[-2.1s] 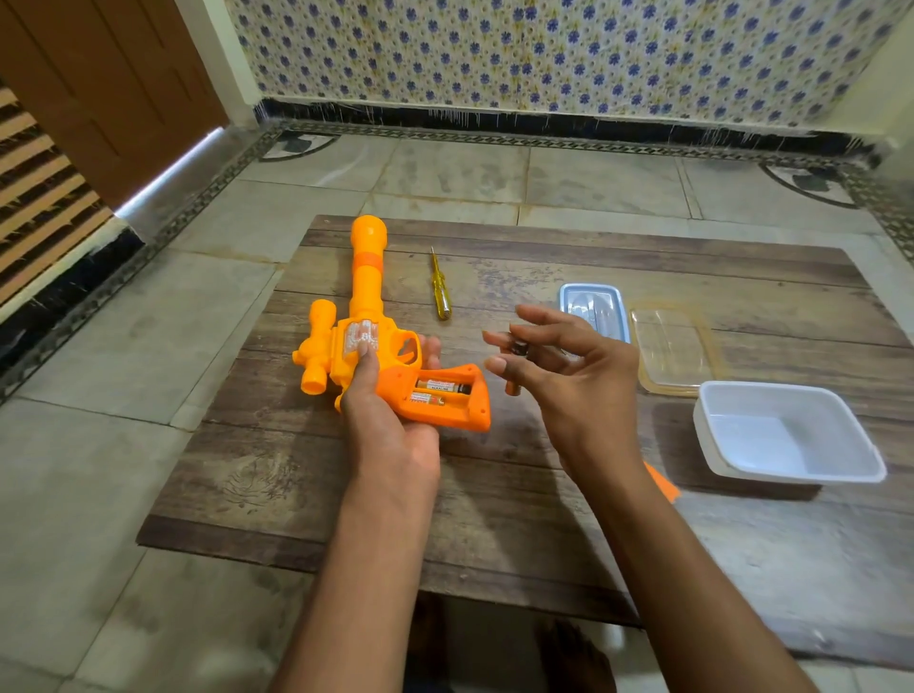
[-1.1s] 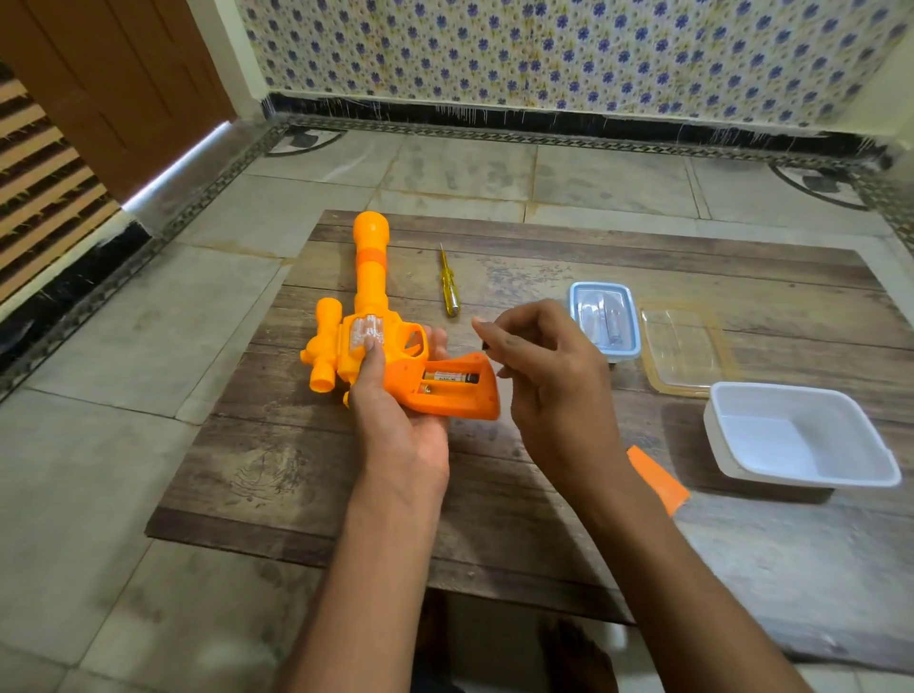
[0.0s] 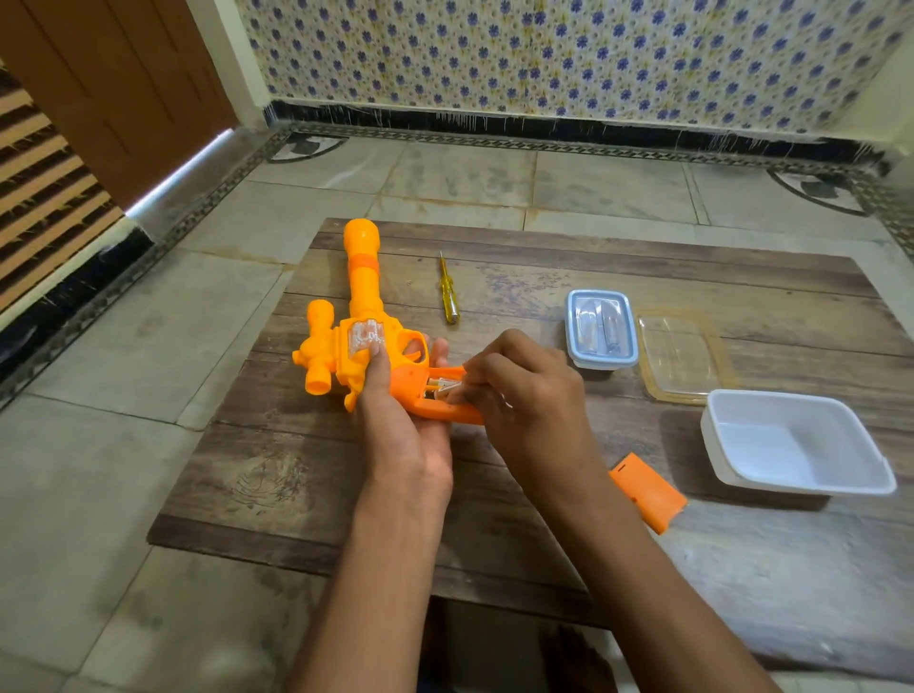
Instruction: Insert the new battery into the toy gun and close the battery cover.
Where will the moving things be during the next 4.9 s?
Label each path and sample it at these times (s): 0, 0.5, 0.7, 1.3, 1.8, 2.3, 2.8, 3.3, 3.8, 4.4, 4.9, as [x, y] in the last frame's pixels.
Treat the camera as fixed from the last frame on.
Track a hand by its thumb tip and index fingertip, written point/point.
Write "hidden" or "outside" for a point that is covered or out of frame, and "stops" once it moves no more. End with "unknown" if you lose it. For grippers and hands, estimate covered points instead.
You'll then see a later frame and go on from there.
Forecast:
orange toy gun: [374, 342] [370, 342] [364, 339] [363, 337] [363, 342] [365, 345] [375, 343] [393, 352] [390, 353] [386, 348] [384, 348]
AA battery: [446, 389] [448, 383] [444, 384] [442, 386] [444, 386] [443, 389] [465, 385] [477, 398] [476, 398] [465, 396] [457, 393]
orange battery cover: [647, 492] [647, 492] [647, 492] [647, 492] [647, 492] [647, 492] [662, 500] [677, 508] [661, 452] [477, 397] [497, 404]
left hand: [379, 343]/[400, 337] [378, 342]/[406, 339] [371, 344]/[388, 337] [365, 338]/[397, 342] [373, 340]/[394, 344] [416, 348]/[416, 338] [448, 390]/[413, 342] [470, 402]/[436, 354] [463, 393]/[447, 357] [430, 356]/[441, 353] [424, 352]/[421, 344]
right hand: [468, 373]/[477, 387] [471, 363]/[479, 377] [469, 373]/[477, 385] [453, 383]/[469, 415] [473, 396]/[468, 391] [474, 391]/[466, 386] [583, 432]/[581, 420] [628, 480]/[650, 477] [627, 443]/[627, 419] [477, 400]/[476, 380] [490, 412]/[487, 375]

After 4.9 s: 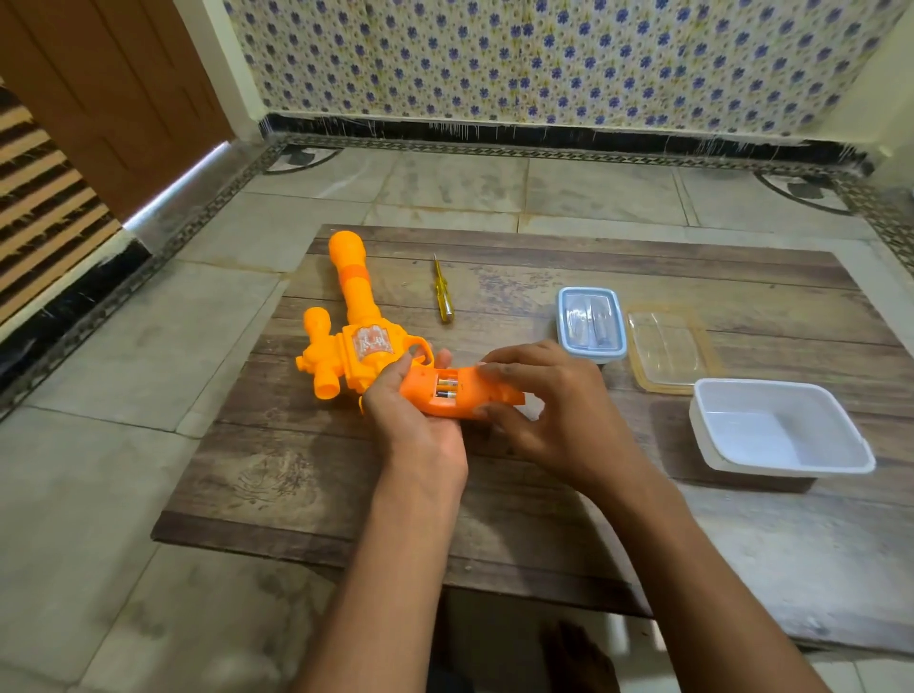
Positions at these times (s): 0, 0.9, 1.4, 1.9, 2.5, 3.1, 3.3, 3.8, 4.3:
orange battery cover: [487, 390] [468, 403] [461, 398] [468, 385] [472, 392] [475, 400] [486, 402] stops
small metal screw: [585, 476] [585, 476] [585, 476] [585, 476] [585, 476] [585, 476] [585, 476] [569, 466] [490, 380]
left hand: [418, 349]/[416, 342] [423, 351]/[425, 342] [422, 354]/[431, 342] [414, 357]/[424, 347] [456, 383]/[425, 343] [456, 385]/[417, 346] [464, 389]/[424, 351] [467, 390]/[426, 352] [464, 392]/[432, 356]
right hand: [484, 405]/[480, 369] [466, 420]/[461, 404] [467, 393]/[462, 407] [473, 395]/[482, 359] [480, 403]/[485, 366] [571, 415]/[551, 409] [596, 467]/[586, 468] [582, 453]/[568, 448] [491, 391]/[497, 369]

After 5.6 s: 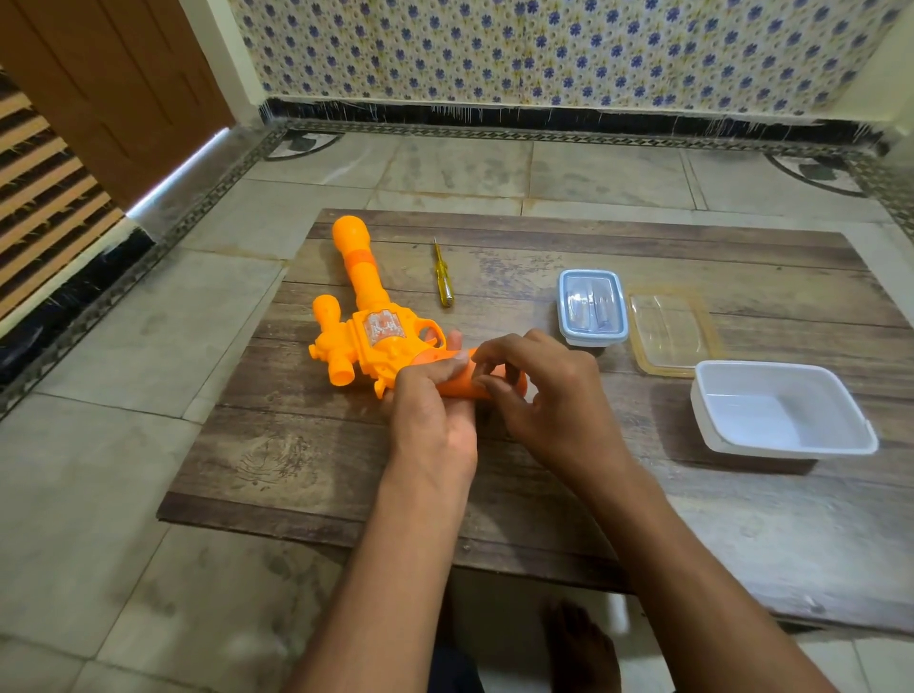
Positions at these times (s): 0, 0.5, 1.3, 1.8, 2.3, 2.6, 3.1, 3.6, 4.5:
orange toy gun: [391, 332] [390, 332] [390, 330] [387, 327] [383, 328] [378, 330] [354, 326] [370, 320] [412, 317]
orange battery cover: [473, 376] [470, 376] [473, 369] [472, 372] [467, 369] [468, 373] [439, 373] [454, 369] [496, 371]
small metal screw: [476, 374] [475, 375] [480, 381] [478, 380] [464, 377] [463, 382] [434, 382] [449, 378] [489, 376]
yellow screwdriver: [443, 274] [443, 274] [443, 274] [443, 274] [443, 274] [443, 274] [443, 274] [464, 284] [564, 315]
left hand: [466, 364]/[434, 337] [466, 365]/[439, 337] [466, 361]/[427, 333] [461, 362]/[424, 332] [457, 362]/[418, 330] [450, 360]/[414, 332] [410, 344]/[387, 320] [432, 338]/[402, 319] [472, 346]/[446, 325]
right hand: [485, 380]/[483, 362] [487, 380]/[484, 363] [490, 385]/[490, 360] [489, 377]/[495, 378] [491, 378]/[483, 366] [502, 359]/[496, 339] [443, 280]/[458, 270] [484, 285]/[479, 280] [603, 288]/[601, 264]

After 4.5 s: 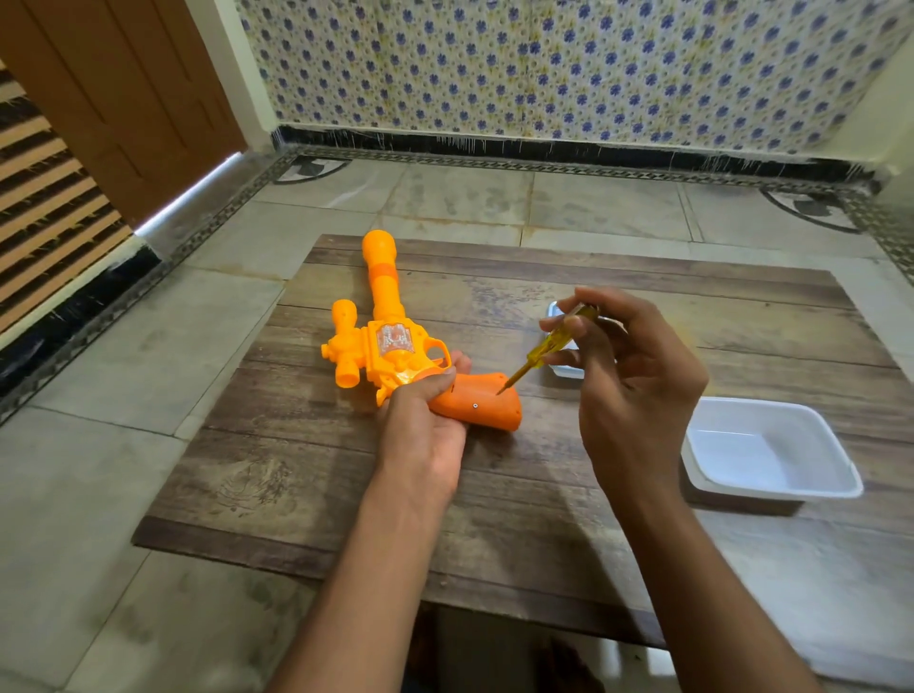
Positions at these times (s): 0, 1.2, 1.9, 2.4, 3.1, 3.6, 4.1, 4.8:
yellow screwdriver: [547, 347] [517, 355] [518, 358] [507, 355] stops
left hand: [459, 374]/[436, 351] [463, 376]/[437, 352] [471, 399]/[440, 355] stops
right hand: [584, 323]/[583, 299] [555, 326]/[546, 305] [541, 321]/[552, 307] [515, 342]/[524, 297] [500, 336]/[504, 299] [515, 341]/[499, 298] [505, 341]/[495, 297] [515, 335]/[501, 300]

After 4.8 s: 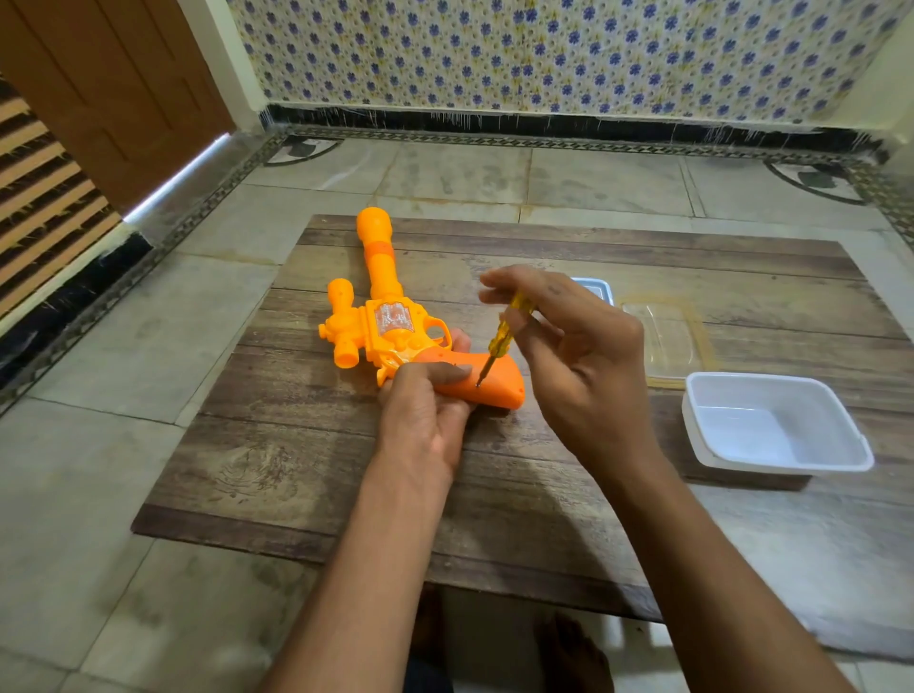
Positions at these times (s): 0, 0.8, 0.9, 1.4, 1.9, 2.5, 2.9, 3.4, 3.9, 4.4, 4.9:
left hand: [472, 374]/[444, 334] [472, 372]/[443, 331] [472, 373]/[443, 330] [464, 343]/[437, 325] [469, 353]/[446, 327] stops
right hand: [516, 312]/[501, 276] [509, 316]/[495, 280] [512, 320]/[493, 276] [505, 310]/[505, 265] [492, 316]/[491, 272] [500, 316]/[499, 274] [512, 317]/[501, 269] [492, 314]/[493, 272] [494, 315]/[483, 278] [504, 314]/[496, 280] [509, 323]/[490, 282]

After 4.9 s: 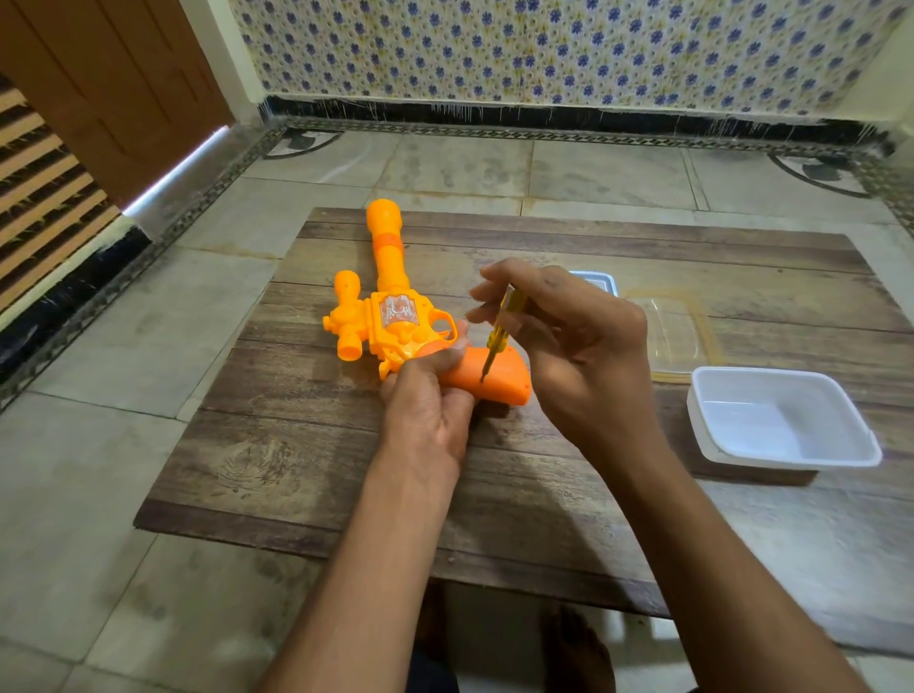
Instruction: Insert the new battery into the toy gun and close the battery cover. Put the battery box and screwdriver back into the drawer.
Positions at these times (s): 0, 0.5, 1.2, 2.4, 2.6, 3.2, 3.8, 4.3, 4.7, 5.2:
orange toy gun: [406, 314] [404, 314] [406, 312] [403, 314] [401, 315] [406, 315] [398, 316] [389, 317] [385, 325] [381, 340]
orange battery cover: [491, 373] [489, 377] [490, 376] [487, 370] [486, 371] [491, 373] [477, 381] [462, 389] [453, 404] [448, 419]
small metal screw: [481, 381] [482, 385] [482, 385] [478, 381] [477, 381] [482, 381] [470, 388] [453, 393] [442, 409] [435, 424]
yellow screwdriver: [501, 330] [493, 333] [499, 334] [496, 327] [503, 328] [509, 321] [553, 295] [511, 326] [507, 339] [507, 337]
left hand: [475, 343]/[459, 322] [471, 349]/[453, 324] [474, 350]/[461, 328] [470, 344]/[454, 325] [469, 344]/[449, 327] [471, 341]/[445, 320] [461, 352]/[429, 335] [448, 347]/[427, 373] [438, 358]/[411, 395] [426, 371]/[392, 412]
right hand: [513, 316]/[494, 274] [486, 317]/[487, 286] [507, 324]/[495, 310] [500, 312]/[501, 272] [493, 308]/[516, 269] [498, 302]/[526, 257] [553, 281]/[568, 271] [527, 346]/[524, 347] [509, 361]/[524, 359] [506, 346]/[522, 338]

